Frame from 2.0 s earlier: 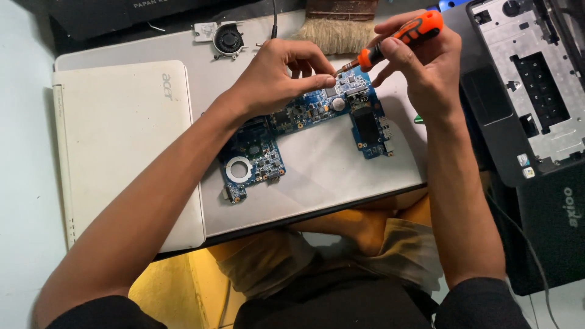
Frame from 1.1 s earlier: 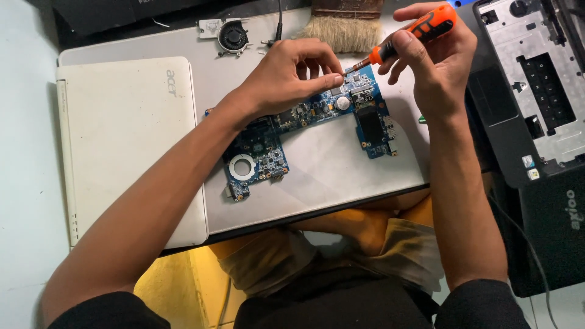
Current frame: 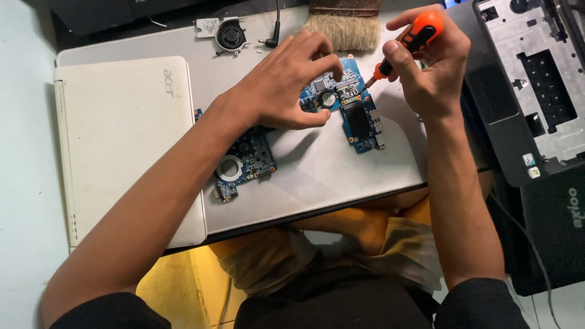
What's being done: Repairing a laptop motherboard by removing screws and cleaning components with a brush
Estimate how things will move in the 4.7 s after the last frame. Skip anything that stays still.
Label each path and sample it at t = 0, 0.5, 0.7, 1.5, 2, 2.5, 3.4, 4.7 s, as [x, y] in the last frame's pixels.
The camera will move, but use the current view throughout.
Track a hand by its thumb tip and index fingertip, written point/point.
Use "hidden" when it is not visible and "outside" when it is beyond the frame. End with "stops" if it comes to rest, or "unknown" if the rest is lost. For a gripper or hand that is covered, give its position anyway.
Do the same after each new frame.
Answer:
orange and black screwdriver: [402, 51] [399, 53] [398, 55] [373, 68] [372, 78] stops
left hand: [329, 113]/[336, 80] [334, 129]/[358, 95] [334, 128]/[358, 95] [337, 122]/[352, 93] [337, 118]/[352, 97] [338, 116]/[356, 98] [340, 115]/[356, 99] [337, 116]/[354, 87]
right hand: [389, 41]/[393, 29] [383, 47]/[389, 34] [383, 49]/[388, 35] [350, 81]/[376, 44] [360, 41]/[415, 59] [369, 42]/[417, 59] [355, 50]/[402, 51] [366, 62]/[399, 54]

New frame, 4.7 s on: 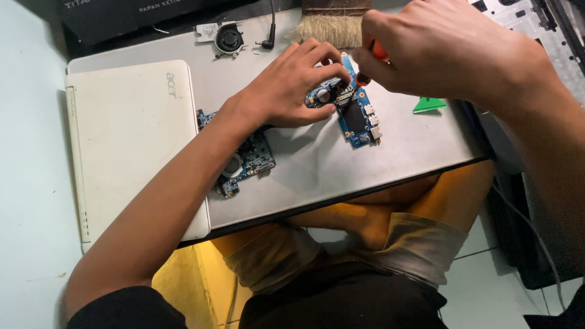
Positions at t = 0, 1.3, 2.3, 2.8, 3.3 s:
orange and black screwdriver: [367, 73] [357, 77] [369, 57] [363, 59] [375, 71]
right hand: [357, 54]/[390, 45] [334, 40]/[381, 38] [358, 60]/[385, 41] [356, 59]/[392, 46] [370, 85]/[384, 62]

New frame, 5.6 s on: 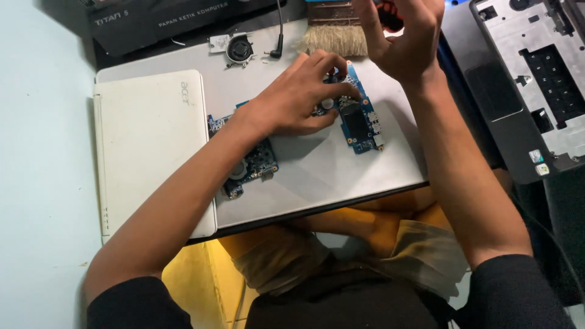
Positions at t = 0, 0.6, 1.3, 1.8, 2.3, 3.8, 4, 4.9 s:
orange and black screwdriver: hidden [367, 28] [359, 34] [359, 35] [356, 38] stops
left hand: [336, 113]/[359, 95] [335, 113]/[339, 97] [337, 112]/[343, 98] [342, 110]/[355, 92] [338, 105]/[354, 93] [344, 112]/[345, 96] [337, 111]/[337, 104] [336, 100]/[335, 94]

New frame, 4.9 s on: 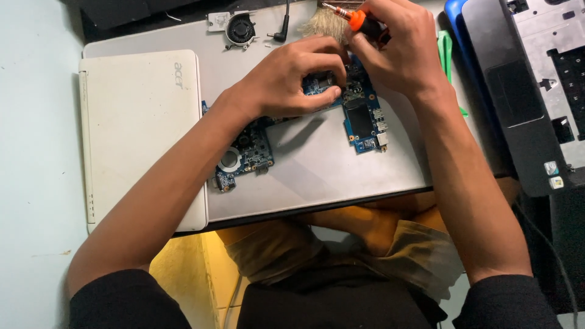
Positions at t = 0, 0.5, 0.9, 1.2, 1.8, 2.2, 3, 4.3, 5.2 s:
orange and black screwdriver: [366, 26] [372, 25] [372, 28] [371, 28] [372, 29] [398, 1] [366, 28] [364, 26] [371, 31]
small black cooling fan with metal plate: [238, 28] [238, 28] [238, 28] [238, 28] [238, 28] [238, 28] [245, 27] [247, 41] [328, 55]
left hand: [338, 92]/[339, 85] [344, 103]/[357, 79] [347, 103]/[360, 83] [347, 100]/[363, 86] [346, 82]/[356, 65] [301, 3]/[300, 22] [250, 26]/[246, 17] [262, 26]/[258, 21] [325, 60]/[330, 34]
right hand: [360, 32]/[366, 27] [355, 25]/[380, 35] [353, 29]/[380, 38] [354, 30]/[384, 40] [353, 30]/[377, 39] outside/[390, 13] [370, 41]/[364, 17] [367, 40]/[361, 17] [340, 41]/[352, 29]

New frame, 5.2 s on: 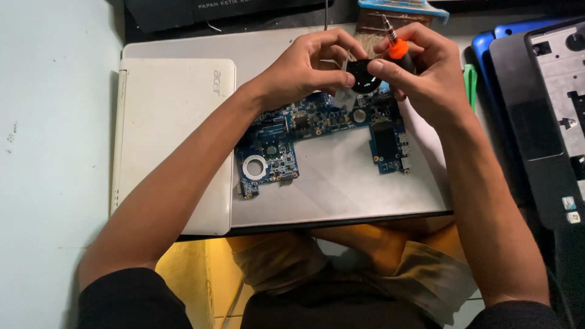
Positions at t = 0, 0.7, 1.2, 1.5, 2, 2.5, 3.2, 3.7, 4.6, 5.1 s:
orange and black screwdriver: [402, 58] [390, 68] [390, 71] [389, 73] [392, 72] [390, 74] [392, 70] [384, 77] [336, 134] [333, 133]
blue laptop motherboard: [322, 121] [322, 121] [322, 121] [322, 121] [322, 121] [322, 121] [321, 119] [350, 107] [363, 97] [363, 96]
small black cooling fan with metal plate: [361, 77] [365, 66] [360, 69] [356, 69] [361, 64] [359, 65] [361, 58] [355, 64] [299, 134] [297, 134]
left hand: [356, 81]/[363, 58] [360, 73]/[358, 56] [332, 35]/[348, 41] [342, 47]/[347, 63] [343, 45]/[349, 60] [340, 37]/[350, 61] [320, 122]/[327, 88] [338, 105]/[337, 75] [325, 80]/[327, 65] [327, 81]/[326, 71]
right hand: [371, 64]/[384, 54] [381, 78]/[367, 54] [356, 89]/[366, 39] [353, 89]/[364, 39] [356, 86]/[371, 34] [354, 87]/[369, 37] [357, 79]/[371, 29] [358, 85]/[359, 35] [315, 150]/[307, 115] [312, 152]/[303, 116]

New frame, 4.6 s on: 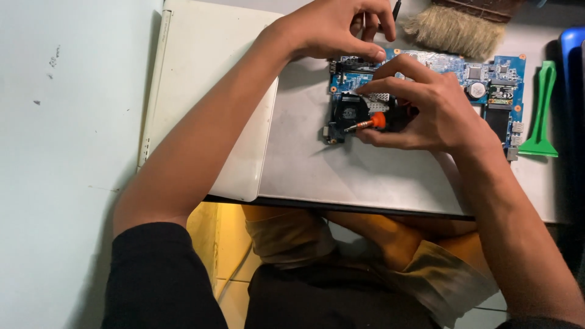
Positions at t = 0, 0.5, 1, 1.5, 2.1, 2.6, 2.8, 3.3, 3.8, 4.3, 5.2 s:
orange and black screwdriver: [388, 119] [384, 118] [449, 82] [462, 57] [470, 52] [471, 63] [474, 63] [472, 62] [475, 61] [473, 47] [502, 42]
small black cooling fan with metal plate: [353, 112] [349, 112] [408, 74] [414, 50] [412, 52] [419, 45] [421, 42] [420, 42] [422, 41] [425, 31] [443, 28]
left hand: [384, 58]/[390, 42] [386, 60]/[388, 49] [401, 48]/[399, 56] [393, 60]/[384, 41] [389, 67]/[379, 47] [399, 39]/[413, 25] [397, 38]/[410, 22] [397, 30]/[409, 25] [412, 30]/[417, 25] [410, 20]/[416, 11] [413, 45]/[403, 33]
right hand: [361, 133]/[361, 94] [356, 134]/[355, 93] [419, 88]/[416, 43] [434, 61]/[450, 9] [440, 49]/[439, 29] [432, 56]/[444, 50] [440, 45]/[450, 49] [438, 44]/[449, 48] [442, 49]/[451, 43] [458, 46]/[435, 38] [450, 48]/[454, 38]

